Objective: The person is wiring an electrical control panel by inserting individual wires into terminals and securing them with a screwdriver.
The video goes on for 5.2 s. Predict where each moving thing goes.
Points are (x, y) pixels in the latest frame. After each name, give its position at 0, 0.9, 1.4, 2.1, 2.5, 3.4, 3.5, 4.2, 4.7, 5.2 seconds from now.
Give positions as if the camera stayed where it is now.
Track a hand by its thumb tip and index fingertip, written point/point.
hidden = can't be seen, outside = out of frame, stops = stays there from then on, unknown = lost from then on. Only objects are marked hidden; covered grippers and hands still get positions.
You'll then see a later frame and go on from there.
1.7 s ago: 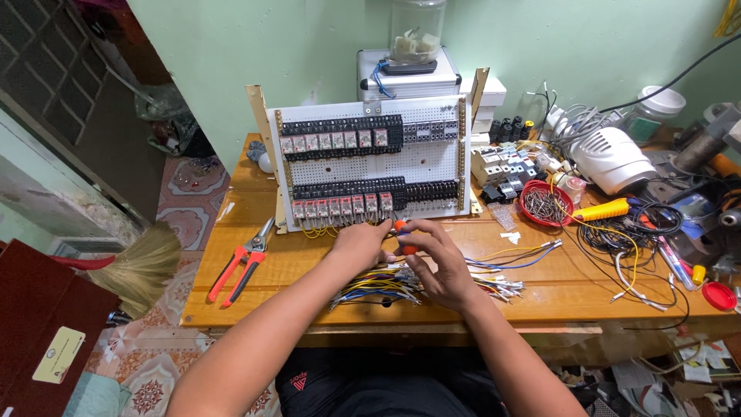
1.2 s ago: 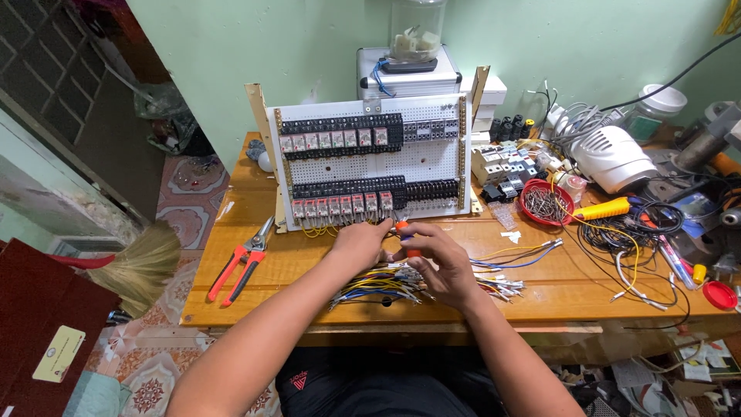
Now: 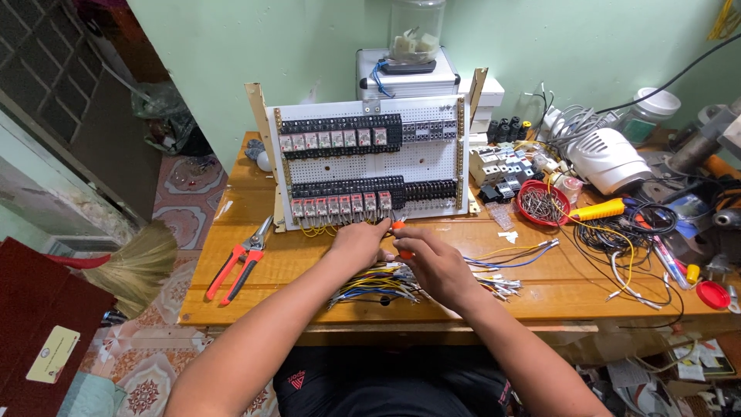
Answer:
orange and blue screwdriver: (401, 235) (425, 236) (420, 238) (402, 243) (399, 238) (396, 245) (401, 240) (404, 237) (397, 236) (394, 238)
short black wire: (388, 234) (393, 235) (391, 233) (383, 234) (381, 234) (382, 232) (382, 233) (372, 248) stops
left hand: (391, 258)/(388, 224) (392, 260)/(386, 229) (395, 260)/(382, 228) (386, 252)/(386, 225) (386, 252)/(385, 224) (383, 242)/(383, 238) (386, 241)/(387, 236) (322, 258)/(322, 251) (303, 270)/(308, 266) (315, 277)/(317, 272)
right hand: (401, 254)/(397, 244) (420, 254)/(434, 238) (420, 251)/(432, 237) (392, 263)/(401, 247) (392, 256)/(392, 246) (383, 241)/(384, 235) (390, 240)/(386, 232) (393, 246)/(397, 235) (398, 265)/(399, 239) (398, 259)/(388, 240)

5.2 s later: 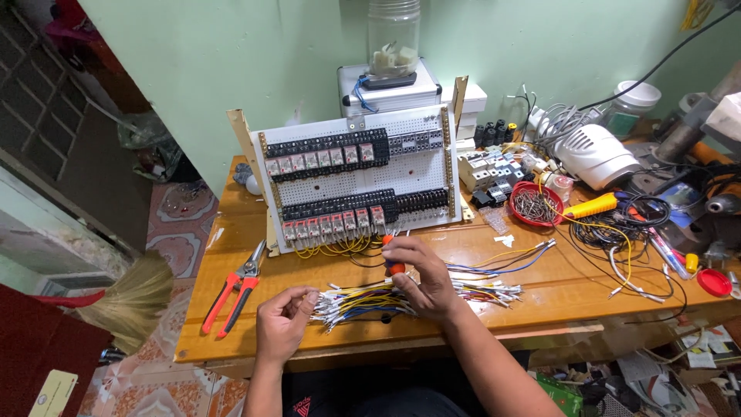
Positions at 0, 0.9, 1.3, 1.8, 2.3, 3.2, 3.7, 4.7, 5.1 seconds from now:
orange and blue screwdriver: (391, 253) (399, 253) (402, 252) (400, 254) (397, 253) (397, 253) (394, 256) (397, 237) (390, 240)
right hand: (397, 274)/(386, 256) (399, 280)/(403, 257) (397, 279)/(415, 255) (404, 277)/(400, 249) (407, 274)/(390, 257) (405, 274)/(393, 254) (399, 279)/(392, 261) (399, 255)/(398, 248) (396, 258)/(400, 257)

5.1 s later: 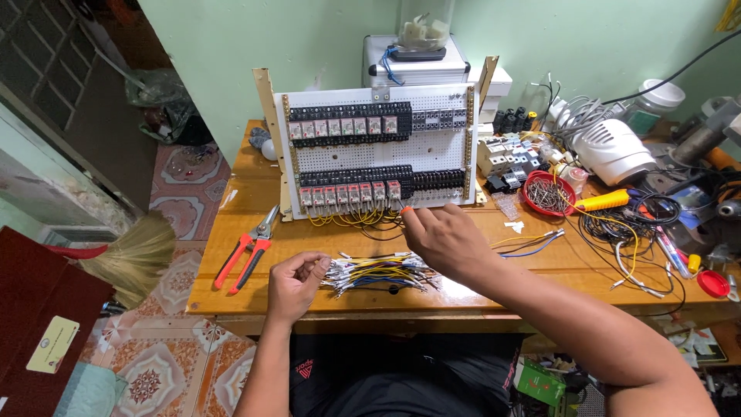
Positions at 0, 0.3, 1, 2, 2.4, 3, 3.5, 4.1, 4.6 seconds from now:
short black wire: (382, 237) (382, 237) (382, 237) (393, 226) (385, 223) hidden hidden hidden hidden
left hand: (327, 260)/(329, 258) (329, 260)/(329, 258) (384, 252)/(377, 229) (390, 242)/(378, 216) (387, 232)/(390, 223) (387, 237)/(386, 238) (382, 242)/(380, 242) (387, 238)/(386, 233) (389, 242)/(384, 229)
right hand: (410, 230)/(415, 230) (408, 237)/(411, 224) (410, 229)/(412, 219) (400, 236)/(404, 223) (396, 228)/(393, 222) (392, 230)/(381, 222) (388, 233)/(382, 231) (387, 252)/(397, 225) (389, 247)/(398, 231)

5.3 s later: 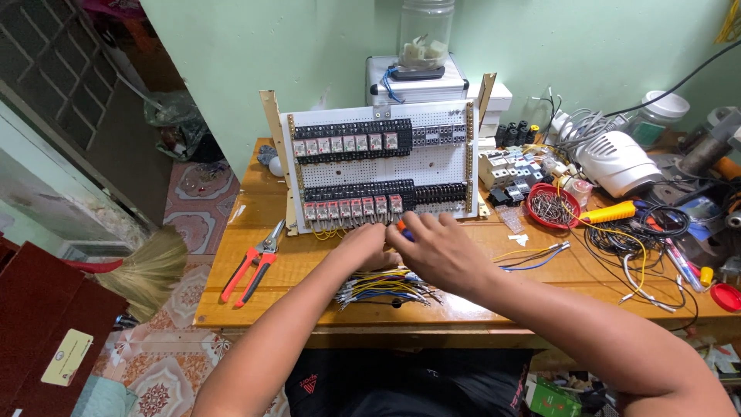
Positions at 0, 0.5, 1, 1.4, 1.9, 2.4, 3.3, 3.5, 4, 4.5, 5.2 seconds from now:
orange and blue screwdriver: (404, 229) (405, 224) (403, 226) (398, 228) (400, 228) (416, 232) (401, 228) (401, 230) (400, 234) (403, 232) (404, 245)
left hand: (401, 262)/(384, 251) (399, 258)/(383, 258) (400, 260)/(381, 259) (397, 258)/(381, 259) (397, 266)/(392, 248) (397, 262)/(394, 246) (389, 256)/(386, 231) (391, 255)/(387, 232) (387, 242)/(389, 239) (388, 241)/(384, 242) (389, 246)/(383, 246)
right hand: (402, 245)/(395, 234) (405, 238)/(397, 227) (413, 238)/(397, 232) (406, 242)/(399, 238) (405, 240)/(405, 233) (412, 239)/(411, 228) (404, 245)/(405, 240) (403, 238)/(406, 229) (403, 249)/(395, 243) (405, 247)/(398, 242) (397, 255)/(387, 242)

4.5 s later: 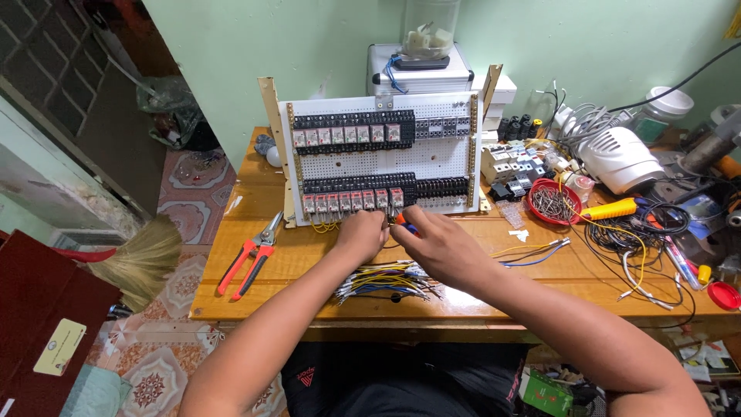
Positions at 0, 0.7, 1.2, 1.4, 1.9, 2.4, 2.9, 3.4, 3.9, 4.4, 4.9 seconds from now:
orange and blue screwdriver: (404, 224) (405, 236) (402, 236) (404, 238) (411, 234) (410, 231) (414, 232) (411, 229) (411, 228) (414, 227) (416, 222)
right hand: (406, 238)/(398, 234) (398, 246)/(387, 234) (401, 249)/(390, 240) (397, 258)/(396, 231) (399, 261)/(408, 236) (401, 258)/(414, 231) (406, 254)/(419, 232) (405, 252)/(407, 230) (407, 249)/(403, 230) (409, 245)/(412, 228) (410, 236)/(416, 222)

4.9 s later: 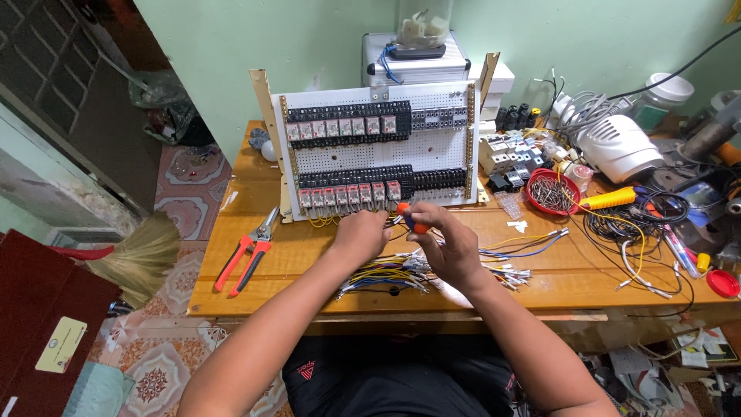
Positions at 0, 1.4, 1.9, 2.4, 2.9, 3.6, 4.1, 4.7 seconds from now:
orange and blue screwdriver: (410, 218) (407, 228) (408, 227) (406, 225) (403, 229) (407, 227) (401, 229) (394, 229)
left hand: (389, 233)/(381, 223) (390, 219)/(393, 221) (385, 215)/(387, 218) (388, 216)/(391, 221) (388, 217)/(390, 221) stops
right hand: (405, 232)/(411, 217) (404, 245)/(400, 237) (405, 244)/(401, 234) (407, 239)/(402, 231) (401, 246)/(401, 234) (398, 241)/(417, 231) (396, 244)/(400, 235) (382, 237)/(374, 231)

